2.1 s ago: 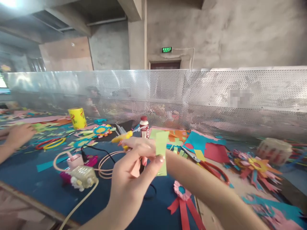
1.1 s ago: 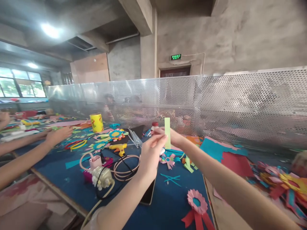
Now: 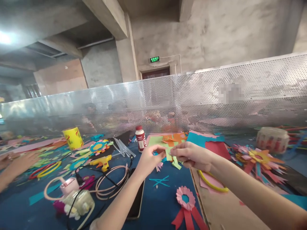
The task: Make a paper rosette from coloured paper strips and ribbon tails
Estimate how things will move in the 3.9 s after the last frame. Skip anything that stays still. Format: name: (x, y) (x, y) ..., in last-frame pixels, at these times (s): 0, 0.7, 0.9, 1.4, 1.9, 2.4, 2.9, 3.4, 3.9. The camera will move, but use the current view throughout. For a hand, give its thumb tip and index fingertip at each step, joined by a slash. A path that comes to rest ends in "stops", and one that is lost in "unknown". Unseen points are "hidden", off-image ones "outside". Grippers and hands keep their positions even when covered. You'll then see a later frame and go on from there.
left hand: (166, 152)/(169, 149) (166, 155)/(168, 150) (166, 155)/(168, 151) (167, 155)/(169, 150) (165, 154)/(168, 150) (168, 155)/(167, 150) (167, 154)/(167, 151) (168, 155)/(170, 155) (167, 154)/(168, 152)
right hand: (169, 152)/(174, 155) (169, 156)/(170, 159) (169, 156)/(170, 159) (168, 156)/(170, 158) (168, 155)/(170, 157) (169, 153)/(171, 155) (171, 165)/(168, 160) (173, 162)/(169, 161) (172, 156)/(172, 155)

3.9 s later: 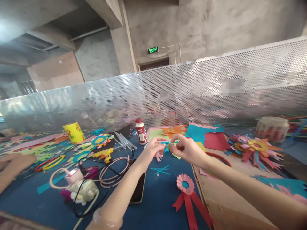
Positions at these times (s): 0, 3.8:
light green paper strip: (169, 143) (185, 158)
right hand: (171, 146)/(172, 145) (203, 156)/(191, 160)

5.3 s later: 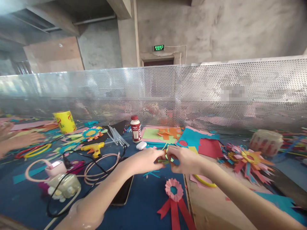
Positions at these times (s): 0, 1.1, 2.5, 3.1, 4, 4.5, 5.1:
light green paper strip: (166, 155) (167, 156) (168, 182) (164, 160) (162, 153) (167, 153) (166, 153)
left hand: (165, 168)/(165, 165) (162, 156)/(169, 155) (168, 176)/(163, 182) (166, 159)/(160, 165) (161, 148)/(162, 149) (164, 146)/(161, 150) (165, 148)/(161, 153)
right hand: (174, 165)/(169, 162) (168, 160)/(171, 161) (186, 207)/(175, 212) (166, 169)/(167, 171) (165, 161)/(165, 164) (169, 154)/(172, 160) (169, 157)/(175, 167)

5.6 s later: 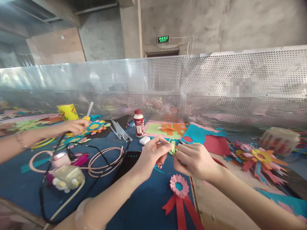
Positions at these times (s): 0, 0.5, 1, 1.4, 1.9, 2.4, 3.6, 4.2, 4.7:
light green paper strip: (172, 149) (172, 149) (173, 149) (173, 150) (172, 150) (169, 148) (167, 147) (171, 174) (171, 221)
left hand: (172, 144)/(168, 149) (172, 144)/(168, 149) (172, 145)/(168, 150) (172, 145)/(169, 151) (169, 142)/(165, 148) (166, 140)/(162, 145) (164, 148)/(165, 137) (141, 132)/(149, 128) (159, 138)/(164, 146)
right hand: (178, 154)/(182, 165) (177, 154)/(181, 164) (178, 155)/(183, 166) (177, 156)/(182, 166) (174, 154)/(180, 160) (174, 150)/(172, 148) (175, 151)/(175, 159) (190, 182)/(199, 198) (195, 179)/(203, 191)

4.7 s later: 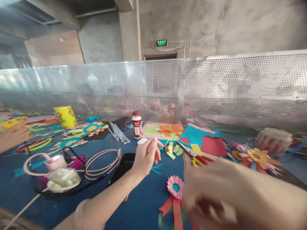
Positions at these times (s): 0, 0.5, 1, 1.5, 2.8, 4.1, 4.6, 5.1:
light green paper strip: (166, 220) (166, 153) (164, 163) (157, 179) (158, 179) (165, 182) stops
left hand: (156, 138)/(161, 147) (164, 150)/(164, 151) (162, 164)/(163, 160) (156, 154)/(156, 146) (158, 177)/(164, 177) (168, 187)/(163, 182) (166, 176)/(164, 173) (163, 168)/(162, 169)
right hand: (190, 178)/(198, 189) (177, 157)/(174, 159) (175, 155)/(174, 157) (179, 184)/(177, 179) (181, 178)/(181, 181) (181, 177)/(179, 181) (197, 147)/(194, 146) (196, 144)/(195, 140)

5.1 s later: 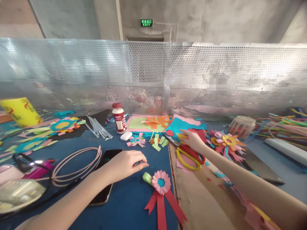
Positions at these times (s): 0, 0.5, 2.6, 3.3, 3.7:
yellow paper piece: (182, 137) (182, 141) (178, 171) (173, 164) (172, 166)
left hand: (147, 164)/(146, 165) (145, 161)/(145, 163) (143, 162)/(144, 166) (163, 158)/(166, 155) (170, 161)/(169, 162)
right hand: (180, 136)/(179, 132) (181, 147)/(177, 133) (182, 166)/(175, 152) (168, 167)/(171, 172) (167, 165)/(172, 175)

